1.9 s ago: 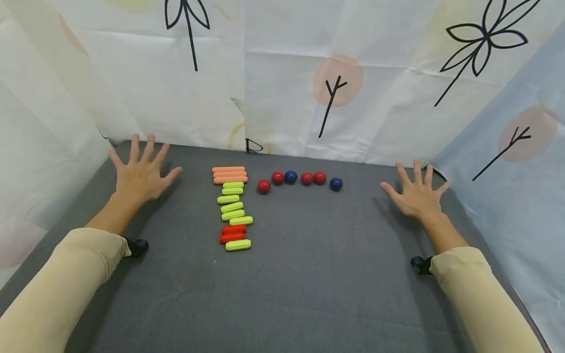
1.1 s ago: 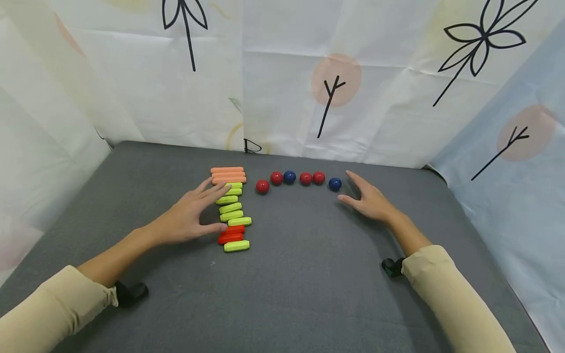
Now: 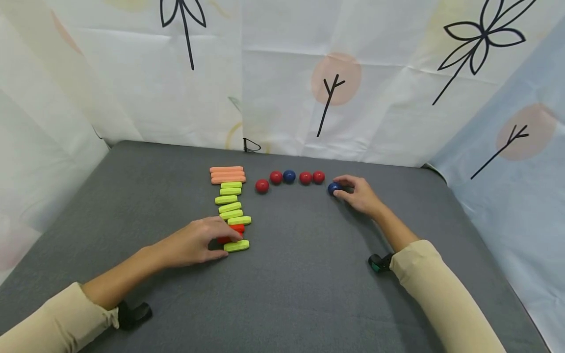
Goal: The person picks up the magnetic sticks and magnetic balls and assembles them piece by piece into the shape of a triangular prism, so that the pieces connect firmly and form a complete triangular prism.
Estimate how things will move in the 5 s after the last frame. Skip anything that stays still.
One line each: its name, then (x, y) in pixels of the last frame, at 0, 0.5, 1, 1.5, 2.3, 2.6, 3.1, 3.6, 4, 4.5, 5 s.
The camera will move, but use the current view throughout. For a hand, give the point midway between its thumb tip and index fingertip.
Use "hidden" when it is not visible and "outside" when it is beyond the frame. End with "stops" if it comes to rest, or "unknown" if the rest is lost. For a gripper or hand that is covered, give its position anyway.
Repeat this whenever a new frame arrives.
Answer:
blue magnetic ball: (334, 188) (331, 208) (318, 226) (314, 228) (315, 227) (315, 227) (315, 227) (316, 226) (314, 228) (321, 233) (321, 235)
yellow-green magnetic stick: (237, 246) (249, 244) (283, 231) (295, 227) (296, 225) (296, 225) (296, 225) (296, 225) (296, 226) (308, 219) (312, 219)
red magnetic ball: (262, 186) (262, 186) (262, 186) (262, 186) (262, 186) (264, 192) (272, 220) (278, 224) (277, 223) (297, 206) (304, 205)
left hand: (232, 250) (245, 242) (277, 226) (290, 220) (263, 180) (266, 188) (275, 215) (281, 220) (274, 215) (228, 224) (225, 237)
right hand: (334, 187) (330, 208) (317, 227) (311, 229) (313, 228) (314, 227) (313, 227) (313, 227) (313, 228) (321, 234) (321, 238)

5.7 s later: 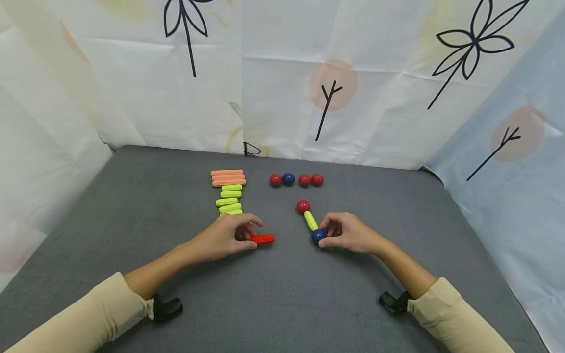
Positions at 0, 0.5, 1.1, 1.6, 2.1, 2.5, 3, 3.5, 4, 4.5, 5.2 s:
red magnetic stick: (262, 239) (300, 237) stops
red magnetic stick: (233, 229) (233, 229) (234, 229) (235, 230) (241, 231) (273, 225) (291, 215) stops
red magnetic ball: (275, 180) (275, 180) (275, 180) (275, 180) (275, 180) (275, 180) (275, 180) (275, 180) (275, 180) (277, 184) (277, 220)
left hand: (257, 238) (296, 235) (261, 224) (232, 229) (240, 230) (268, 220) (285, 212) (287, 212) (274, 179) (278, 176) (277, 213)

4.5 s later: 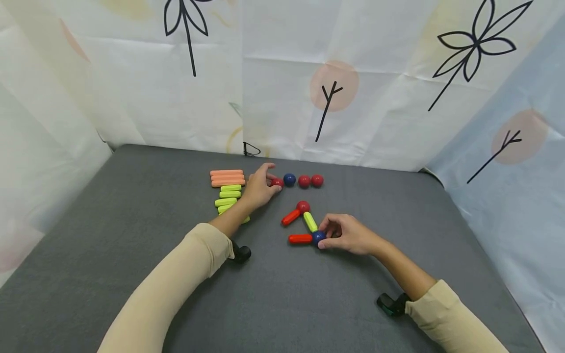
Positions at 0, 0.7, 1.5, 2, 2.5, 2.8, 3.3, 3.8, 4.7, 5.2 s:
red magnetic ball: (276, 184) (276, 221) (280, 238) stops
yellow-green magnetic stick: (237, 221) (237, 221) (237, 221) (237, 221) (237, 221) (237, 221) (238, 221) (238, 220) (283, 200) (298, 199)
left hand: (277, 176) (276, 214) (280, 232) (279, 228) (279, 226) (280, 226) (257, 219) (240, 220) (282, 201) (299, 200)
right hand: (319, 240) (318, 240) (317, 236) (300, 207) (295, 209) (296, 208) (312, 228) (315, 234) stops

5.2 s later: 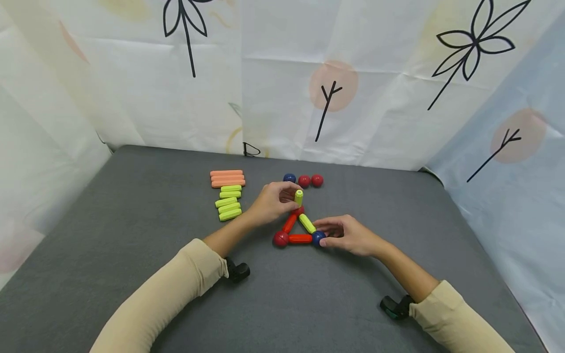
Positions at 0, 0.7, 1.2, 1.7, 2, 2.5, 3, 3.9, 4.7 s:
yellow-green magnetic stick: (230, 215) (232, 214) (233, 219) (271, 221) (283, 229) stops
blue magnetic ball: (290, 178) (290, 178) (290, 178) (290, 178) (290, 178) (290, 178) (290, 178) (290, 180) (299, 186)
left hand: (299, 200) (235, 209) (232, 219) (270, 221) (282, 232) (283, 233) (278, 210) (288, 174) (294, 179)

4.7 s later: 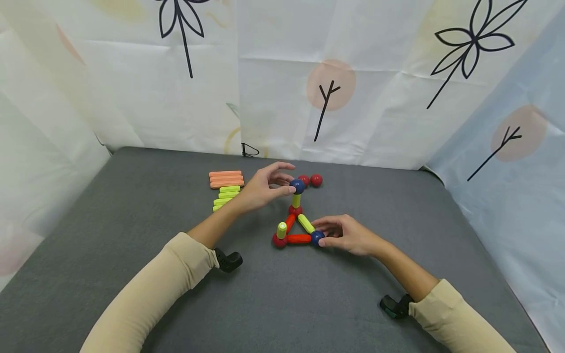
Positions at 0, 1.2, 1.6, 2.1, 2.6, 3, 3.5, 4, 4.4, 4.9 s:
red magnetic ball: (305, 180) (305, 180) (305, 180) (302, 179) (287, 161) (282, 207) (284, 220) stops
left hand: (293, 179) (298, 173) (301, 174) (300, 176) (284, 156) (280, 198) (282, 211) (235, 179) (223, 181) (220, 184)

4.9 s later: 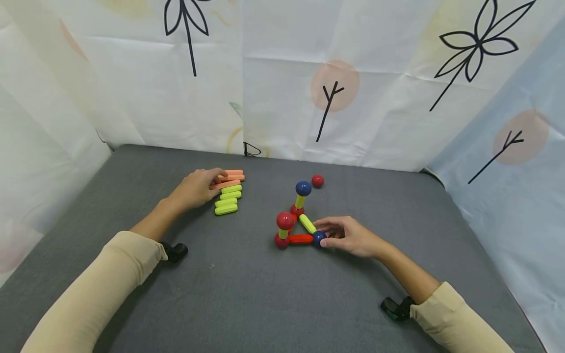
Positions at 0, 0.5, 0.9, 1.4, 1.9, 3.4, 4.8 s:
long peach magnetic stick: (227, 184) (244, 174) (279, 200) (294, 208) stops
yellow-green magnetic stick: (227, 210) (227, 210) (227, 210) (227, 210) (227, 210) (227, 209) (291, 201)
left hand: (221, 183) (240, 176) (276, 199) (289, 212) (291, 208) (227, 201) (289, 190)

